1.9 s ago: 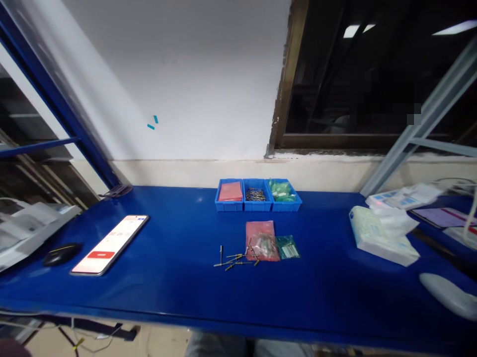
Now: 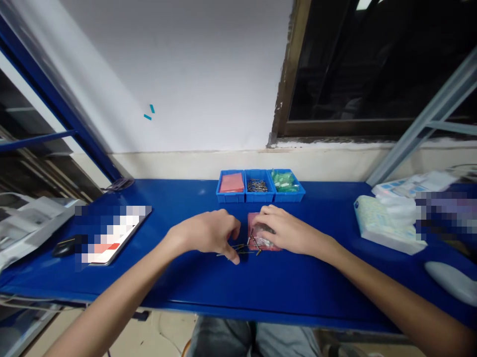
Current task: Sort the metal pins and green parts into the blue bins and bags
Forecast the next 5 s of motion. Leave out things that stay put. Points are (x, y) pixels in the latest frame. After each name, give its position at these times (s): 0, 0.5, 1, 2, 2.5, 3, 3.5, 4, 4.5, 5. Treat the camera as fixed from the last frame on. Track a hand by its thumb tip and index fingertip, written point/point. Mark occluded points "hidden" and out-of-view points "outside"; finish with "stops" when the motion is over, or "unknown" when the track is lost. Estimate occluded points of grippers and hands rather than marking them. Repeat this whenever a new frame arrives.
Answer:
left hand: (238, 263)/(233, 244) (242, 249)/(243, 246) (249, 223)/(245, 221) (253, 214)/(260, 210) (254, 215)/(256, 215) (256, 214)/(255, 215) (252, 208)/(259, 198) (256, 213)/(255, 213) (256, 213)/(262, 209) (255, 213)/(258, 211)
right hand: (260, 230)/(255, 232) (255, 239)/(252, 238) (255, 225)/(253, 227) (264, 212)/(260, 216) (259, 217)/(259, 220) (263, 213)/(260, 216) (263, 213)/(259, 211) (262, 214)/(260, 219) (260, 216)/(259, 217) (258, 216)/(258, 221)

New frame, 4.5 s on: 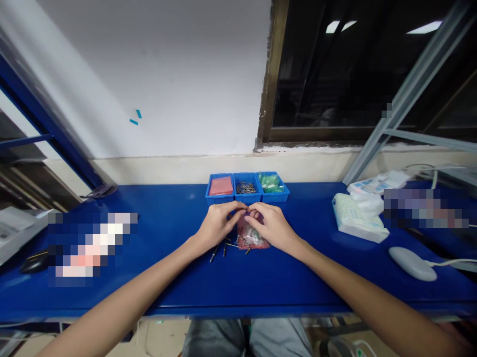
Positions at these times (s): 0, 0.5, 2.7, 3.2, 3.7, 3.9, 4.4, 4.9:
white computer mouse: (412, 264) (412, 264) hidden (427, 206) (424, 205) (436, 203) hidden hidden
white and blue plastic packet: (378, 182) (378, 182) (378, 182) (378, 182) (378, 182) (378, 182) (379, 181) (370, 176)
left hand: (244, 212)/(249, 209) (243, 213)/(246, 211) (231, 203)/(238, 197) stops

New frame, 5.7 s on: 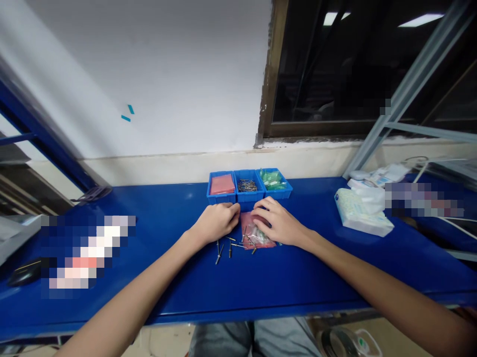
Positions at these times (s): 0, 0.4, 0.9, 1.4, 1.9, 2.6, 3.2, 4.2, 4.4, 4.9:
thin metal pin: (230, 239) (231, 236) (233, 232) (241, 215) (248, 211) (247, 213) (249, 212) hidden hidden hidden
left hand: (237, 215)/(235, 217) (238, 241)/(238, 228) (236, 240)/(238, 237) (244, 213)/(242, 215) (246, 213)/(251, 208) (244, 215)/(248, 214) (247, 215)/(248, 216) (241, 207)/(244, 200) (237, 204)/(242, 200) (235, 221)/(240, 219)
right hand: (256, 219)/(252, 218) (254, 224)/(250, 223) (251, 220)/(250, 224) (248, 219)/(246, 221) (254, 212)/(253, 219) (252, 216)/(252, 220) (254, 213)/(250, 217) (261, 194)/(256, 196) (258, 185)/(254, 177) (245, 238)/(248, 238)

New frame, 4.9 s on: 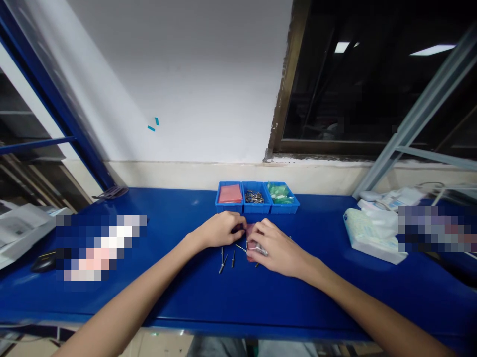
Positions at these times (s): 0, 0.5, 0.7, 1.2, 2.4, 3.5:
thin metal pin: (241, 248) (247, 244) (246, 242) (248, 235) (257, 222) hidden
left hand: (241, 232)/(245, 230) (242, 245)/(245, 243) (240, 243)/(244, 243) (245, 233)/(250, 232) (253, 225)/(257, 222) (252, 216)/(253, 212)
right hand: (250, 250)/(253, 250) (252, 242)/(254, 245) (252, 240)/(255, 245) (253, 236)/(252, 238) (258, 224)/(256, 228) (262, 218)/(259, 224)

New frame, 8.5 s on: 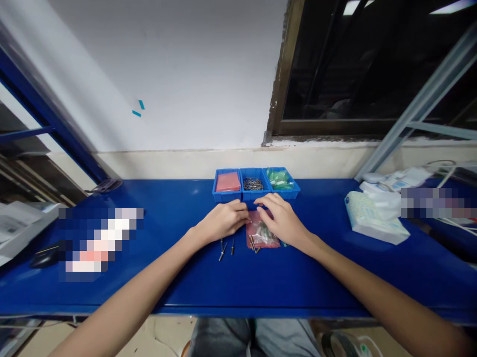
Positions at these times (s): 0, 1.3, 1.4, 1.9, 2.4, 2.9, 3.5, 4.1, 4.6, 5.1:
thin metal pin: (222, 253) (222, 253) (222, 253) (222, 253) (222, 253) (222, 253) (222, 253) (222, 253) (226, 252) (244, 251)
left hand: (248, 219)/(248, 221) (249, 214)/(252, 213) (248, 213)/(250, 213) (250, 209)/(253, 210) (249, 215)/(252, 214) (251, 212)/(254, 212) (248, 211)/(251, 210) (244, 218)/(246, 215) (226, 258)/(238, 243) (239, 248)/(242, 241)
right hand: (261, 208)/(253, 205) (255, 214)/(256, 223) (251, 217)/(255, 222) (253, 214)/(253, 223) (256, 213)/(256, 222) (256, 213)/(255, 219) (258, 209)/(252, 205) (260, 184)/(260, 185) (257, 222)/(258, 227) (255, 259)/(261, 247)

